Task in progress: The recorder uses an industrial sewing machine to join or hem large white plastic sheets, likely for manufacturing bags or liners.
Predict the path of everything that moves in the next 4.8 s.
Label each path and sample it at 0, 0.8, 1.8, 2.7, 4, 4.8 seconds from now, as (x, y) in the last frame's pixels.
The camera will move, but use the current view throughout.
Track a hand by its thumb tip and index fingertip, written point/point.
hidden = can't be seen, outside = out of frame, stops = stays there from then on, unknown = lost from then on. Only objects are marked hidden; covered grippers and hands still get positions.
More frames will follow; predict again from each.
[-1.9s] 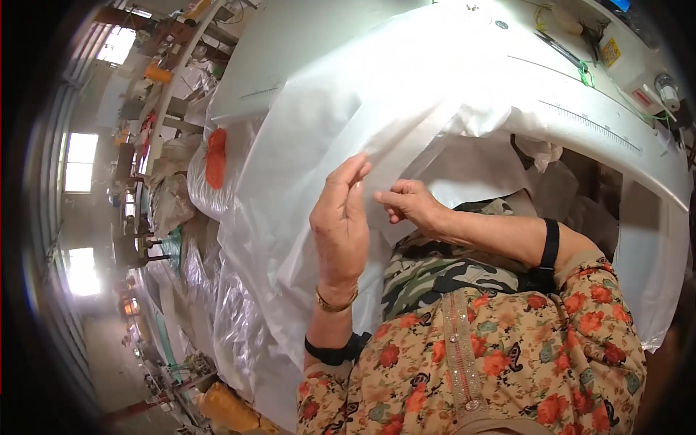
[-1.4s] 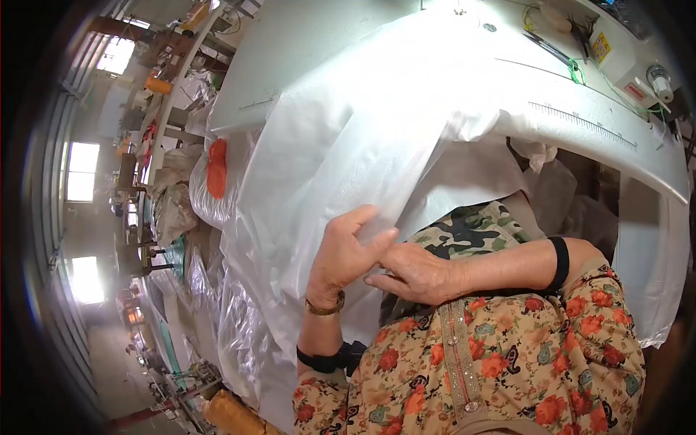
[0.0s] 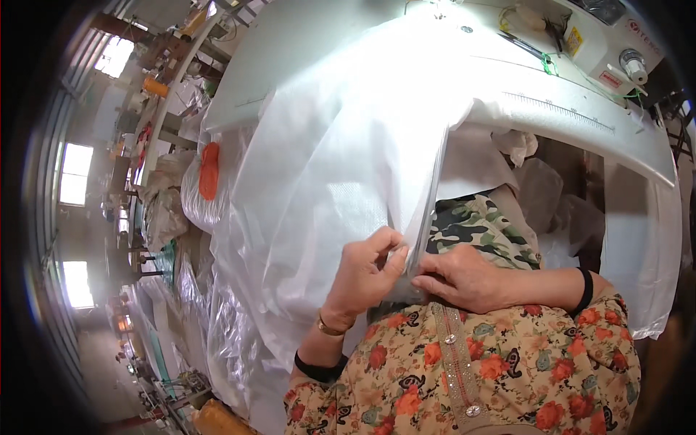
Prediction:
large white plastic sheet with clear liner: (348, 163) (363, 148) (365, 155) (349, 195) (327, 157) (328, 197)
left hand: (404, 252)/(402, 252) (390, 241)/(390, 249) (412, 239)/(417, 241) (418, 252)/(419, 244) (367, 248)/(371, 237) (387, 239)/(388, 232)
right hand: (419, 281)/(424, 274) (466, 198)/(463, 195) (449, 255)/(450, 252) (424, 303)/(432, 291) (371, 216)/(357, 201) (411, 187)/(410, 181)

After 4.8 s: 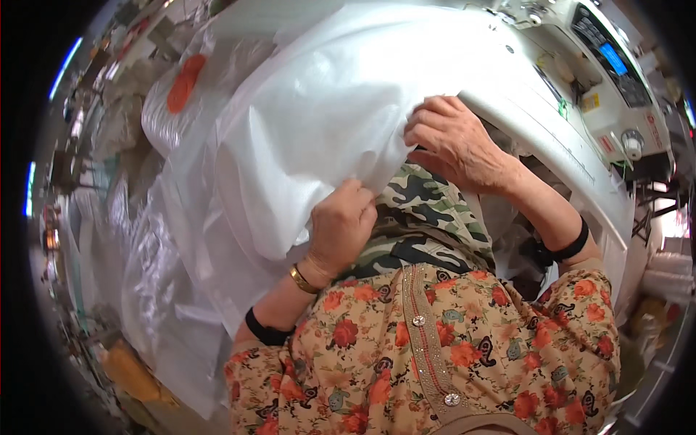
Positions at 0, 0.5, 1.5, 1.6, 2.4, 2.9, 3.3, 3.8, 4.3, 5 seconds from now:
large white plastic sheet with clear liner: (321, 136) (315, 140) (339, 120) (338, 119) (372, 84) (359, 59) (343, 47) (345, 81) (344, 75) (363, 86)
left hand: (368, 201)/(371, 195) (373, 197)/(374, 180) (383, 203)/(387, 182) (386, 205)/(389, 187) (424, 187)/(418, 190) (480, 109)/(470, 108) (492, 62)/(486, 63) (398, 206)/(416, 179) (267, 268)/(259, 256) (293, 266)/(292, 256)
right hand: (416, 156)/(418, 149) (398, 166)/(401, 155) (437, 122)/(449, 97) (441, 116)/(453, 90) (477, 55)/(499, 56) (482, 53)/(499, 54) (494, 52)/(491, 46) (514, 95)/(510, 77) (400, 161)/(394, 169) (451, 177)/(437, 179)

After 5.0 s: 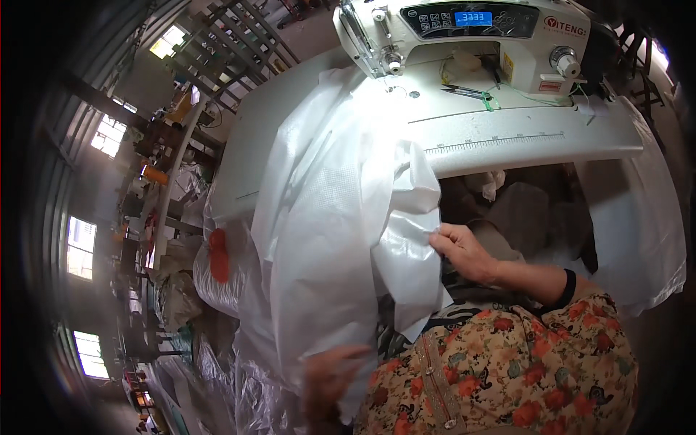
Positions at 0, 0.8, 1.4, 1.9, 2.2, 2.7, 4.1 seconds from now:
large white plastic sheet with clear liner: (332, 223) (325, 206) (312, 217) (321, 224) (317, 222) (296, 223) (325, 234)
left hand: (349, 357)/(347, 351) (417, 296)/(417, 282) (374, 314)/(375, 298) (370, 287)/(343, 272) (361, 303)/(350, 295) (207, 286)/(220, 276) (374, 332)/(358, 324)
right hand: (428, 244)/(424, 248) (334, 271)/(333, 280) (406, 265)/(413, 269) (445, 256)/(454, 247) (408, 264)/(416, 257) (342, 225)/(333, 233) (382, 358)/(374, 353)

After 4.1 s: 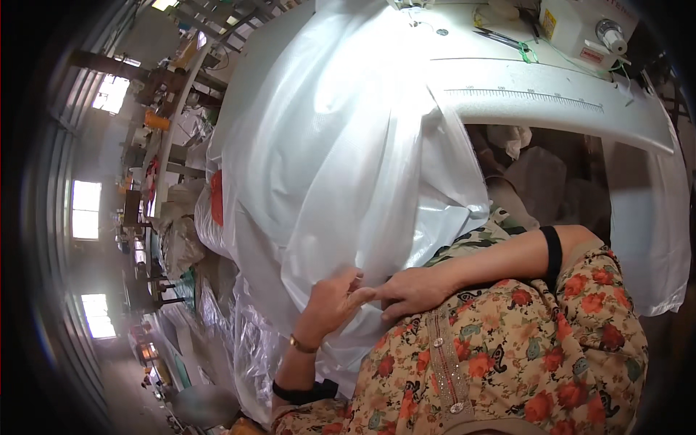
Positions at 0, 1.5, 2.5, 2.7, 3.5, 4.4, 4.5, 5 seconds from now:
large white plastic sheet with clear liner: (332, 174) (335, 213) (349, 203) (348, 204) (331, 226) (356, 202) (356, 197) (352, 180)
left hand: (378, 289)/(361, 277) (387, 245)/(389, 247) (381, 237)/(377, 222) (379, 227)/(374, 214) (342, 261)/(338, 259) (399, 290)/(406, 284) (401, 285)/(407, 278) (321, 254)/(324, 258)
right hand: (384, 318)/(376, 312) (434, 232)/(419, 223) (436, 290)/(443, 291) (441, 293)/(447, 294) (440, 313)/(448, 314) (412, 330)/(424, 319) (410, 332)/(417, 320) (478, 186)/(484, 177)

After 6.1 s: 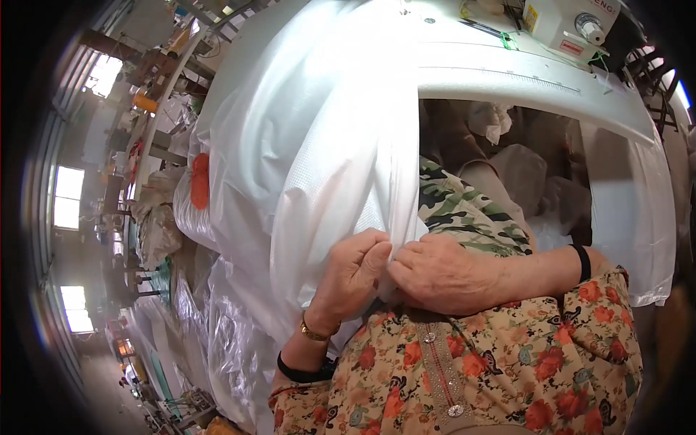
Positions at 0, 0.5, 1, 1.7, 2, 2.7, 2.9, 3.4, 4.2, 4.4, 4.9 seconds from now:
large white plastic sheet with clear liner: (315, 163) (296, 137) (313, 136) (317, 141) (310, 131) (312, 132) (312, 133) (308, 121) (303, 99) (308, 107) (309, 124)
left hand: (389, 250)/(387, 254) (292, 227)/(288, 227) (386, 265)/(380, 273) (432, 268)/(424, 265) (430, 256)/(421, 257) (432, 214)/(427, 209) (436, 207)/(429, 202) (430, 220)/(421, 217) (413, 157)/(404, 155) (418, 148)/(414, 150) (374, 210)/(358, 191)
right hand: (401, 288)/(405, 275) (346, 173)/(343, 157) (379, 164)/(376, 159) (412, 46)/(412, 44) (418, 56)/(417, 54) (419, 47)/(424, 43) (415, 39)/(418, 37) (419, 69)/(420, 67) (394, 47)/(395, 47) (406, 51)/(410, 43) (396, 171)/(406, 149)

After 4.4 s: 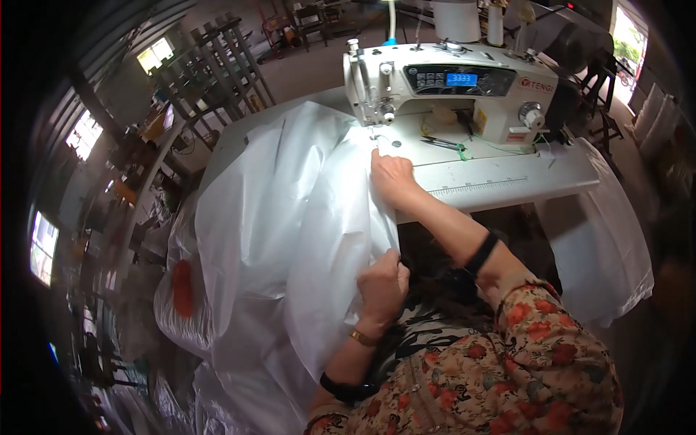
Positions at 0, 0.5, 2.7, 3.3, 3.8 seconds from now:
large white plastic sheet with clear liner: (299, 234) (298, 247) (316, 281) stops
left hand: (399, 264)/(395, 266) (363, 318)/(347, 303) (387, 310)/(380, 311) (389, 324)/(391, 316) (393, 312)/(393, 318)
right hand: (377, 173)/(380, 165) (381, 284)/(385, 262) (406, 302)/(406, 308) (405, 342)/(407, 333) (404, 352)/(407, 344)

